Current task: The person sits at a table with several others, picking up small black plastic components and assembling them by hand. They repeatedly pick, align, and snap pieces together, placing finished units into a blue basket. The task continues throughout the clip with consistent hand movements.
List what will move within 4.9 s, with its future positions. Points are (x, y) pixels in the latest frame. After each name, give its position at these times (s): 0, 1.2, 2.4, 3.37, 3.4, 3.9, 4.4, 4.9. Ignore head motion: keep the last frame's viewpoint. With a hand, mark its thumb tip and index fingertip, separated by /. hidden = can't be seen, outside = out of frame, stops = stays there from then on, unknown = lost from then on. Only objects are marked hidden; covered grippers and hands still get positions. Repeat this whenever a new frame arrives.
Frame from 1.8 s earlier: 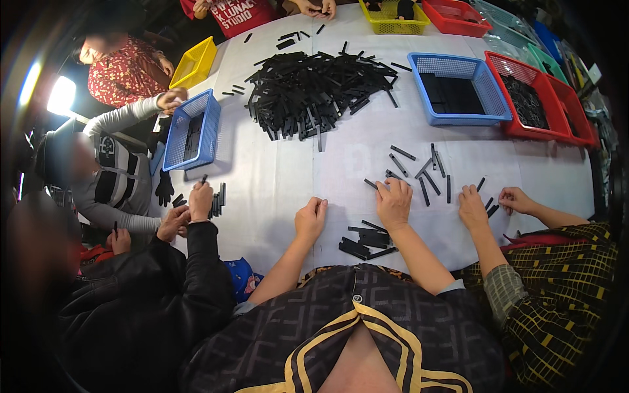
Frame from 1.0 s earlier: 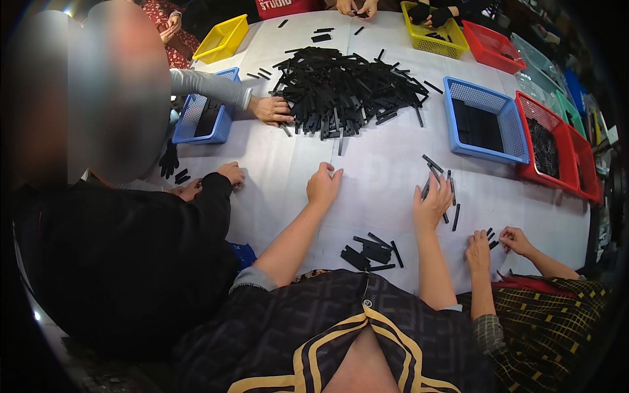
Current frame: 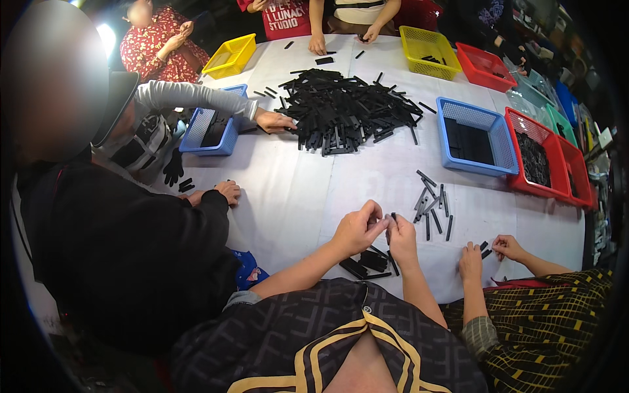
black plastic strip: (392, 217) (375, 230) (363, 218) (376, 239) (376, 239) (385, 239) (378, 243) (376, 242)
left hand: (388, 225)/(380, 218) (387, 219)/(377, 228) (360, 194)/(359, 211) (371, 214)/(375, 229) (371, 214)/(375, 228) (390, 234)/(388, 240) (380, 219)/(380, 238) (377, 217)/(376, 236)
right hand: (388, 219)/(384, 228) (380, 238)/(374, 252) (387, 234)/(375, 253) (379, 247)/(373, 255) (378, 250)/(373, 256) (381, 256)/(379, 264) (370, 254)/(374, 262) (376, 255)/(376, 263)

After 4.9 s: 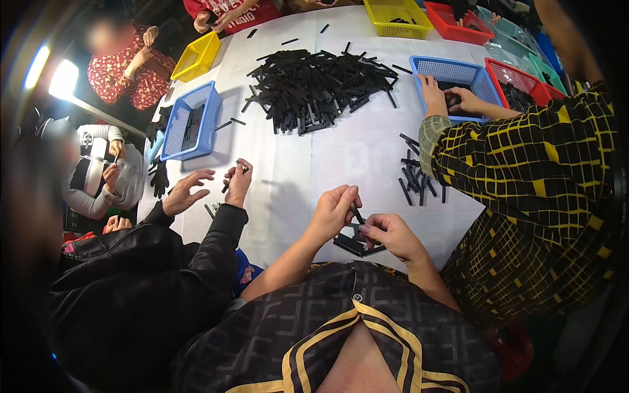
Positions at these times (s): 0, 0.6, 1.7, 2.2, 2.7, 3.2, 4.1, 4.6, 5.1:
black plastic strip: (357, 214) (377, 209) (384, 209) (385, 209) (385, 212) (385, 213) (409, 207) stops
left hand: (355, 188)/(358, 207) (362, 197)/(367, 200) (377, 211)/(376, 201) (375, 211)/(373, 200) (370, 198)/(372, 207) (370, 199)/(373, 208) (357, 195)/(360, 199) (333, 167)/(329, 162) (355, 143)/(360, 140)
right hand: (362, 227)/(364, 236) (388, 221)/(384, 211) (398, 217)/(394, 215) (396, 218)/(396, 210) (402, 212)/(395, 220) (401, 213)/(395, 221) (415, 217)/(411, 219) (419, 216)/(420, 214) (404, 212)/(403, 211)

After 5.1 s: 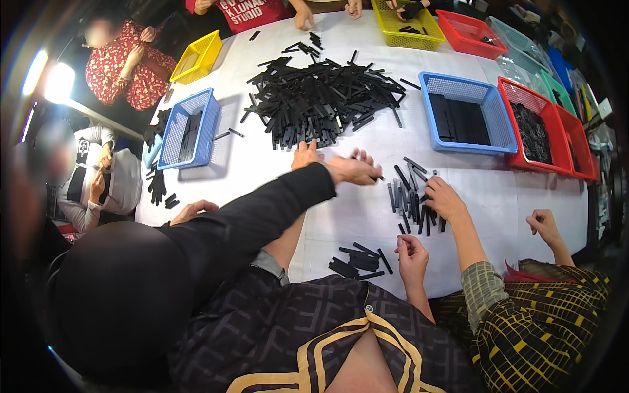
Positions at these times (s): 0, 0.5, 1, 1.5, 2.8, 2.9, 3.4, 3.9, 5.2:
black plastic strip: hidden (321, 161) (316, 162) (371, 242) (352, 240) stops
left hand: (357, 163)/(362, 161) (318, 165)/(315, 157) (308, 171)/(305, 167) (364, 241)/(361, 236) (335, 210)/(331, 230) (351, 222)/(346, 239) (341, 211)/(346, 236) (355, 219)/(347, 236) (356, 224)/(350, 237)
right hand: (401, 240)/(400, 238) (389, 241)/(388, 240) (372, 247)/(371, 244) (377, 243)/(372, 250) (363, 249)/(356, 265) (364, 248)/(357, 265) (364, 249)/(358, 266) (369, 248)/(363, 267) (364, 254)/(358, 266)

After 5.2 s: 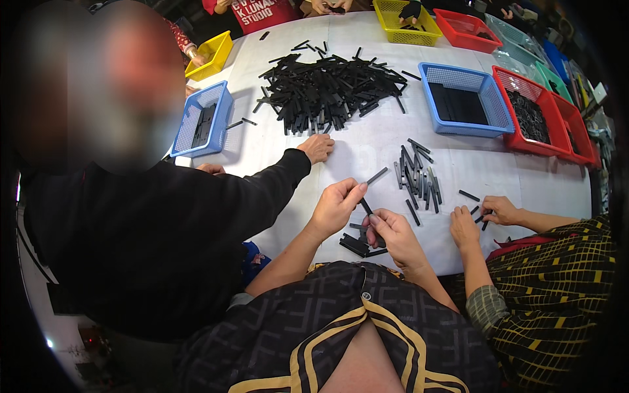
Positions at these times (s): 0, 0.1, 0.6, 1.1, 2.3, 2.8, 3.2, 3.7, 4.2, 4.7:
black plastic strip: (365, 204) (367, 207) (361, 208) (341, 183) (365, 201) (388, 211) (391, 210) (395, 213) (410, 200) (410, 207)
left hand: (364, 186)/(359, 201) (370, 192)/(362, 207) (359, 192)/(355, 208) (328, 159)/(325, 178) (360, 185)/(355, 201) (386, 197)/(377, 206) (389, 196)/(379, 195) (388, 211)/(388, 201) (374, 186)/(371, 177) (373, 187)/(367, 177)
right hand: (372, 214)/(367, 228) (371, 213)/(366, 227) (366, 213)/(362, 228) (374, 211)/(371, 225) (375, 217)/(369, 225) (413, 227)/(420, 222) (414, 223)/(414, 224) (412, 224)/(416, 223) (418, 213)/(425, 211) (402, 236)/(405, 238)

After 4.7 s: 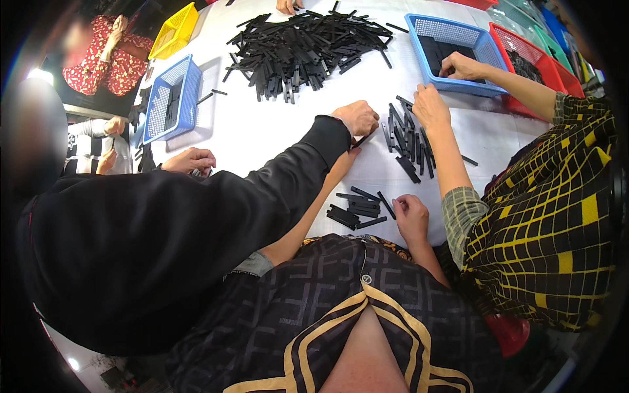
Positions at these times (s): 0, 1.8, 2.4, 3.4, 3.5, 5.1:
black plastic strip: (360, 141) (377, 216) (378, 205) (365, 188) (367, 187) (391, 197)
left hand: (363, 150)/(355, 140) (378, 190)/(381, 193) (377, 174)/(374, 182) (361, 161)/(351, 174) (365, 164)/(355, 175) (330, 146)/(320, 149)
right hand: (396, 202)/(400, 204) (382, 210)/(379, 215) (381, 192)/(375, 212) (373, 200)/(366, 214) (371, 197)/(367, 211) (398, 208)/(400, 201)

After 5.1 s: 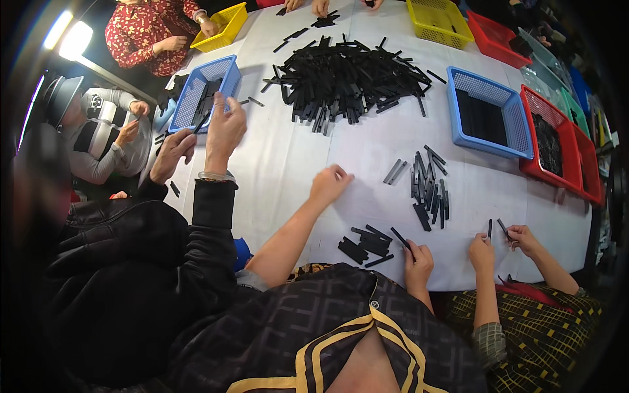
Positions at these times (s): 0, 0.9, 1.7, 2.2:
black plastic strip: hidden (357, 190) (380, 217) (382, 236)
left hand: (351, 179)/(340, 180) (377, 202)/(375, 202) (380, 193)/(377, 213) (386, 206)/(382, 219)
right hand: (405, 250)/(408, 243) (375, 219)/(377, 215) (382, 228)/(376, 239) (387, 224)/(376, 242)

